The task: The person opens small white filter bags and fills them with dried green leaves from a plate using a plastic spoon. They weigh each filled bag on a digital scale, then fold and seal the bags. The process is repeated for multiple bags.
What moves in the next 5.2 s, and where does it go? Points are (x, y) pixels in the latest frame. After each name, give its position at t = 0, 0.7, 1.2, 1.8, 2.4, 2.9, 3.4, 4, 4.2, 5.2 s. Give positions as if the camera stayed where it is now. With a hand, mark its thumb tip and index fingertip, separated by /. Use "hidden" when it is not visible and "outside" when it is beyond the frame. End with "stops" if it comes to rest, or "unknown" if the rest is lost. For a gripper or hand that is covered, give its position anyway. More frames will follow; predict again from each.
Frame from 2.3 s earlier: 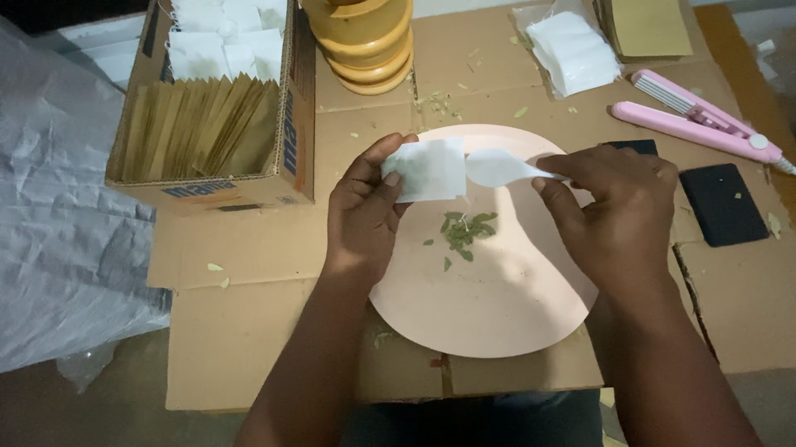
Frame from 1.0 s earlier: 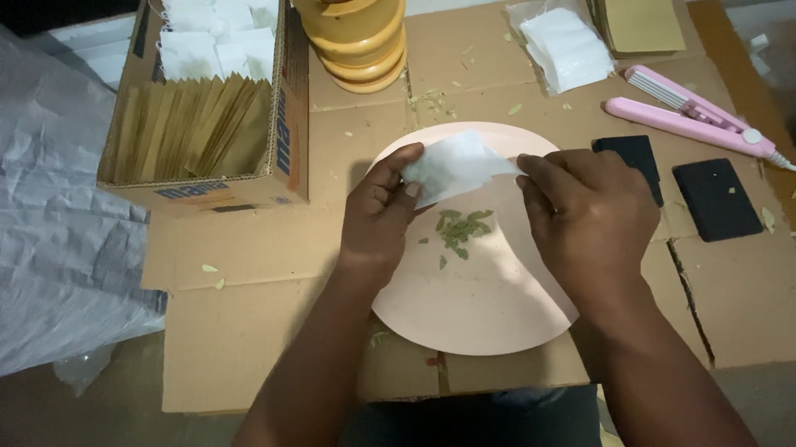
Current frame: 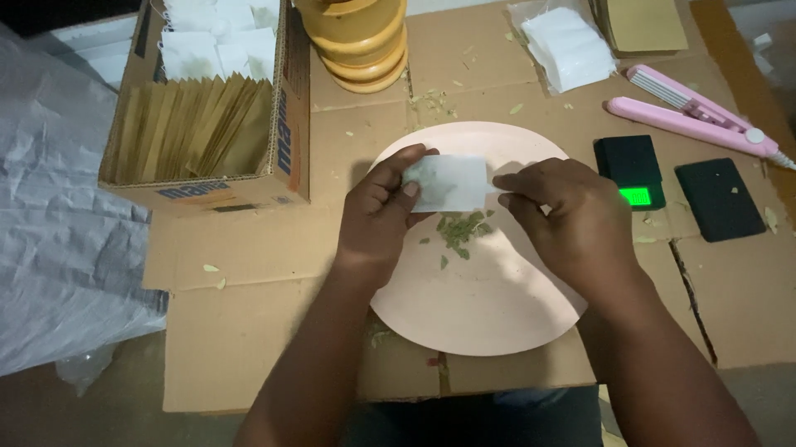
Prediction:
white filter tea bag with leaves: (448, 183) (446, 184) (443, 188) (445, 190) (437, 180) (421, 170) (397, 152) (428, 162) (447, 167) (471, 196)
white plastic spoon: (494, 187) (495, 186) (490, 192) (493, 195) (495, 191) (508, 186) (505, 195) (522, 191) stops
left hand: (416, 187)/(423, 153) (413, 182)/(422, 153) (410, 181)/(419, 150) (417, 183)/(425, 155) (408, 176)/(411, 147) (391, 173)/(392, 140) (368, 163)/(363, 130) (405, 178)/(389, 138) (425, 183)/(413, 140) (450, 200)/(464, 189)
right hand: (509, 195)/(502, 179) (506, 191)/(500, 176) (498, 199)/(492, 183) (498, 201)/(491, 183) (497, 199)/(494, 180) (510, 193)/(505, 172) (518, 196)/(512, 184) (512, 175)/(507, 164) (490, 186)/(487, 183) (505, 182)/(501, 177)

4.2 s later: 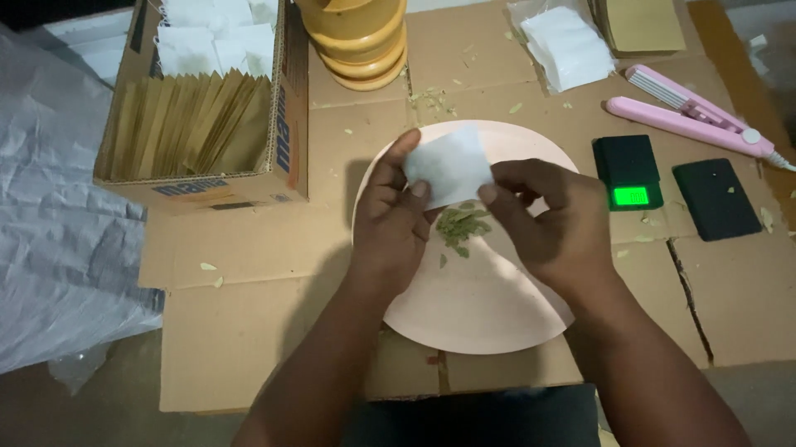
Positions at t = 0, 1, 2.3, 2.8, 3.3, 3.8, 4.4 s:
white filter tea bag with leaves: (448, 166) (471, 195) (482, 205) (468, 206) stops
left hand: (425, 182)/(413, 139) (451, 200)/(464, 188) (463, 215)/(465, 193) (449, 205)/(450, 199) stops
right hand: (491, 185)/(487, 183) (506, 182)/(502, 176) (490, 202)/(490, 178) (621, 163)/(616, 139) (632, 213)/(641, 161) stops

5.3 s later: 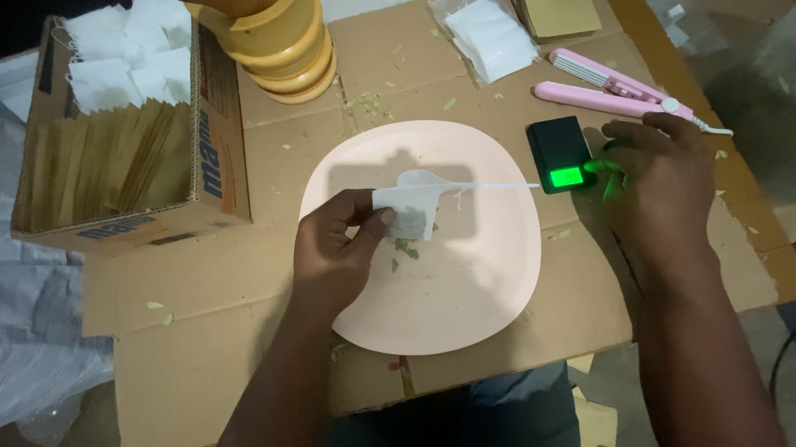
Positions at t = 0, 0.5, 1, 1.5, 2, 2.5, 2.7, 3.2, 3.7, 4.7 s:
white filter tea bag with leaves: (405, 212) (418, 220) (421, 215) (421, 216) (587, 113) (573, 127) (573, 130) (572, 137) (585, 142) (591, 144)
left hand: (386, 215)/(391, 207) (394, 218)/(399, 211) (399, 222)/(404, 215) (401, 220)/(400, 208) (396, 216)/(394, 196) stops
right hand: (605, 176)/(599, 149) (569, 150)/(556, 128) (436, 205)/(422, 168) (437, 205)/(427, 170) (601, 108)/(619, 73) (594, 120)/(601, 89) (597, 124)/(605, 88) (614, 104)/(621, 93) (623, 108)/(626, 97) (622, 131)/(624, 117)

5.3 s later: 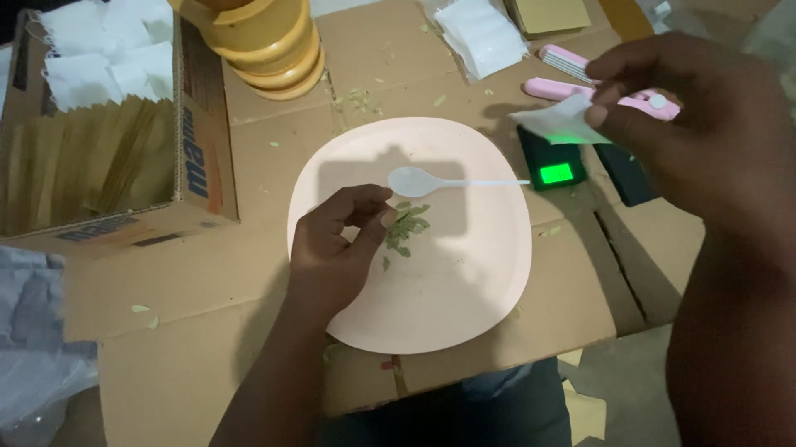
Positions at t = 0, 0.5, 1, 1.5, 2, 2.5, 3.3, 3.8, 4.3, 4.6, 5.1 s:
white filter tea bag with leaves: (562, 122) (422, 213) (508, 121) (550, 126) (553, 132) (554, 133) (554, 133) (548, 134) (542, 137) (545, 138) (475, 161)
left hand: (387, 216)/(387, 197) (403, 233)/(396, 198) (383, 213)/(379, 184) (385, 213)/(384, 188) (386, 213)/(385, 190) (387, 213)/(385, 190) (387, 214)/(387, 192) (387, 213)/(386, 192) (384, 214)/(385, 192) (384, 214)/(384, 192) (390, 222)/(365, 166)
right hand: (594, 109)/(599, 81) (437, 186)/(422, 157) (519, 120)/(519, 79) (571, 117)/(574, 94) (584, 95)/(592, 95) (724, 72)/(721, 65) (592, 112)/(602, 103) (588, 123)/(576, 105) (572, 113)/(531, 102) (564, 107)/(540, 101) (509, 125)/(474, 121)

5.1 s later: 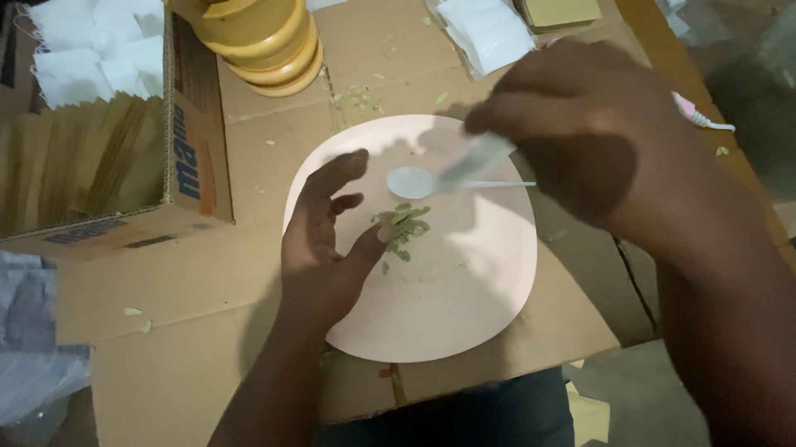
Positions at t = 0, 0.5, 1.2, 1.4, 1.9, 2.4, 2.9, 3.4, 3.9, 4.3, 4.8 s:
white filter tea bag with leaves: (476, 160) (404, 225) (367, 184) (361, 180) (359, 180) (382, 186) (383, 186) (398, 190) (573, 110) (563, 128) (558, 131)
left hand: (385, 226)/(358, 167) (388, 248)/(397, 214) (365, 207)/(360, 196) (362, 202)/(358, 194) (361, 202)/(356, 197) (377, 214)/(373, 199) (380, 215)/(380, 200) (390, 220)/(383, 199) (384, 215)/(382, 195) stops
right hand: (513, 123)/(474, 118) (431, 181)/(390, 204) (629, 143)/(620, 117) (597, 180)/(592, 153) (598, 182)/(590, 151) (514, 196)/(505, 162) (427, 187)/(438, 136) (430, 200)/(434, 191) (598, 101)/(605, 93) (587, 115)/(590, 99) (640, 95)/(644, 78)

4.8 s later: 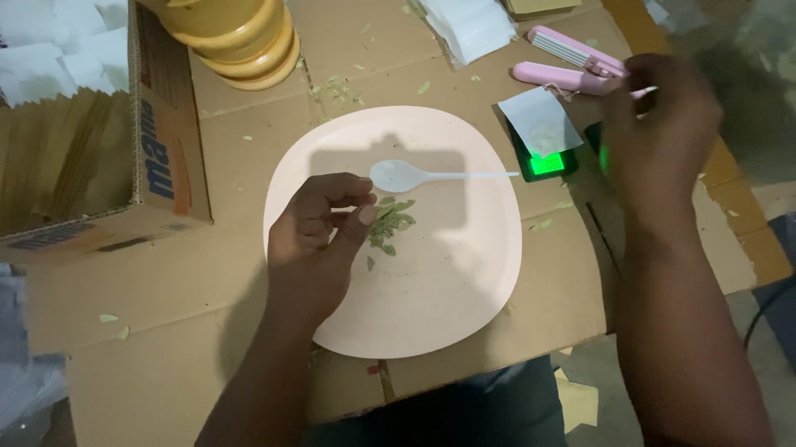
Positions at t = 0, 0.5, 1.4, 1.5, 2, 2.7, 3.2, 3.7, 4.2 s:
white filter tea bag with leaves: (540, 122) (540, 122) (540, 122) (540, 122) (540, 126) (448, 126) (346, 194) (347, 196) (343, 200)
left hand: (367, 208)/(366, 192) (364, 209)/(363, 191) (366, 210)/(366, 194) (364, 208)/(363, 192) (359, 208)/(358, 189) (361, 211)/(343, 168) (341, 199)/(333, 190) (327, 196)/(327, 200) (339, 201)/(331, 178)
right hand: (621, 83)/(625, 66) (672, 83)/(669, 70) (566, 88)/(556, 82) (551, 82)/(525, 74) (518, 91)/(510, 96) (466, 83)/(464, 94) (371, 165)/(364, 167) (364, 194)/(359, 176) (362, 189)/(375, 174)

